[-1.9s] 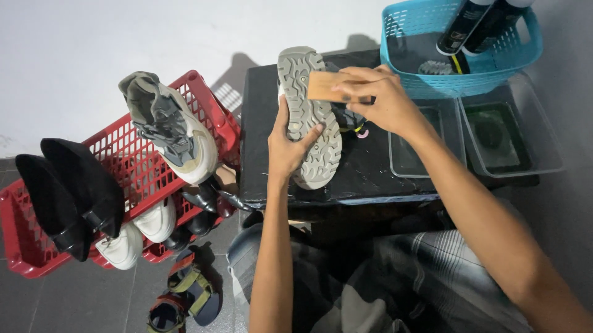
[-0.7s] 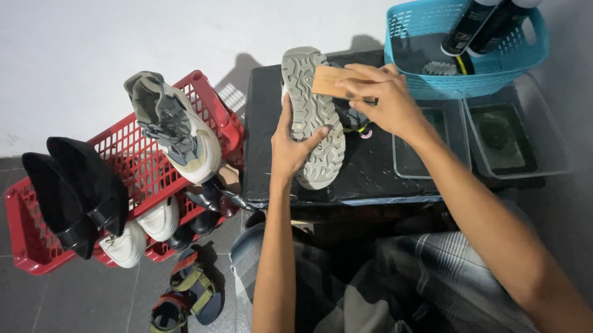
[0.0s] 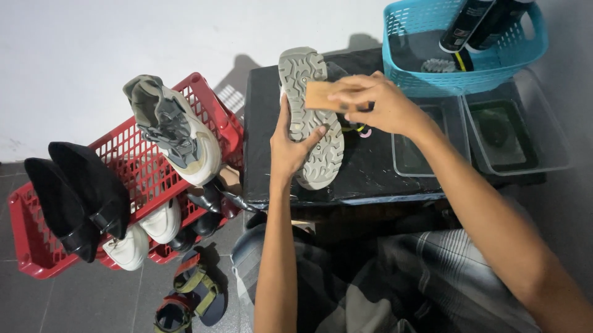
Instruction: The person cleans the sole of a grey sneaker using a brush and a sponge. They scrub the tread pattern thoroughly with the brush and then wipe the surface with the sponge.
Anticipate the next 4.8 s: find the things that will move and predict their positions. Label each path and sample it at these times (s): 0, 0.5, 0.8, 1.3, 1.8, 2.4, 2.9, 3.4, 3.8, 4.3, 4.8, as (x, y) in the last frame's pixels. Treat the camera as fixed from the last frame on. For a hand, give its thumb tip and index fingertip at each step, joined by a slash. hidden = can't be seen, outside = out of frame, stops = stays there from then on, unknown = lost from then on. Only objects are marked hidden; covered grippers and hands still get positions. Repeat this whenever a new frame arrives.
wooden shoe brush: (342, 97) (349, 84) (347, 86) (344, 90) (347, 96) (348, 90) (350, 85) stops
right hand: (341, 118)/(330, 98) (354, 105)/(337, 84) (349, 106)/(339, 86) (345, 112)/(337, 93) (346, 114)/(335, 94) (344, 111)/(334, 90) (347, 103)/(336, 83) (355, 100)/(336, 83) stops

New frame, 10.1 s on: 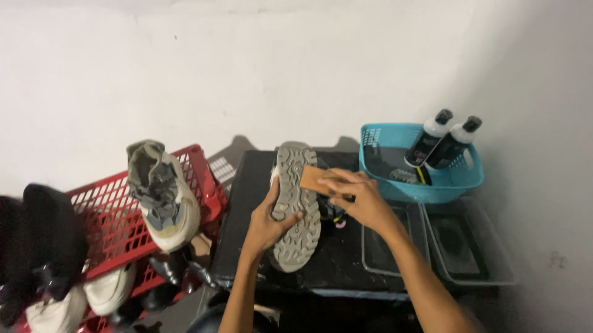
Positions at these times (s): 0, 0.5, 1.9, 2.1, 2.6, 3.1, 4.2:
wooden shoe brush: (332, 183) (332, 184) (331, 184) (331, 183) (331, 181) (324, 183) (318, 184)
right hand: (328, 201)/(319, 181) (333, 200)/(319, 180) (329, 202)/(319, 182) (326, 198)/(318, 179) (322, 194)/(316, 178) (316, 196)/(313, 183) (310, 189)/(314, 179)

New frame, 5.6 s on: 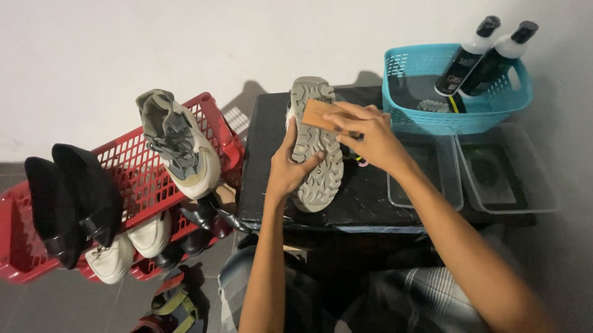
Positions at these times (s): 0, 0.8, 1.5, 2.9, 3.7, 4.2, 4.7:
right hand: (326, 134)/(329, 119) (332, 131)/(337, 112) (331, 136)/(332, 117) (326, 136)/(320, 115) (328, 134)/(324, 117) (324, 138)/(311, 121) (330, 131)/(320, 115)

